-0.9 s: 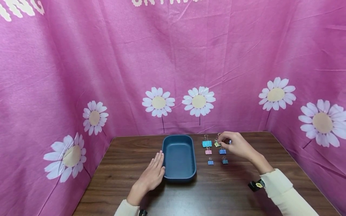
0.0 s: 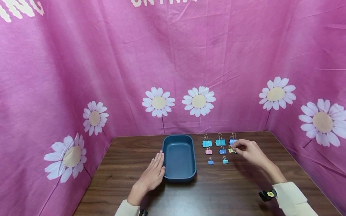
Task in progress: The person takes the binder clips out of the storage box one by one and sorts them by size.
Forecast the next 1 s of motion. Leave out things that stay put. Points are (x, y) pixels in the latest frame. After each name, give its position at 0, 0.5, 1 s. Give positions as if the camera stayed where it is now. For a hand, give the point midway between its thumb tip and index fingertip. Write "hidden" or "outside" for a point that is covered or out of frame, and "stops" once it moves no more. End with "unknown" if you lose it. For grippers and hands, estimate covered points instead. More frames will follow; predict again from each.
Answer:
small yellow binder clip: (231, 150) (237, 155) (239, 159)
right hand: (238, 150) (245, 155) (247, 159)

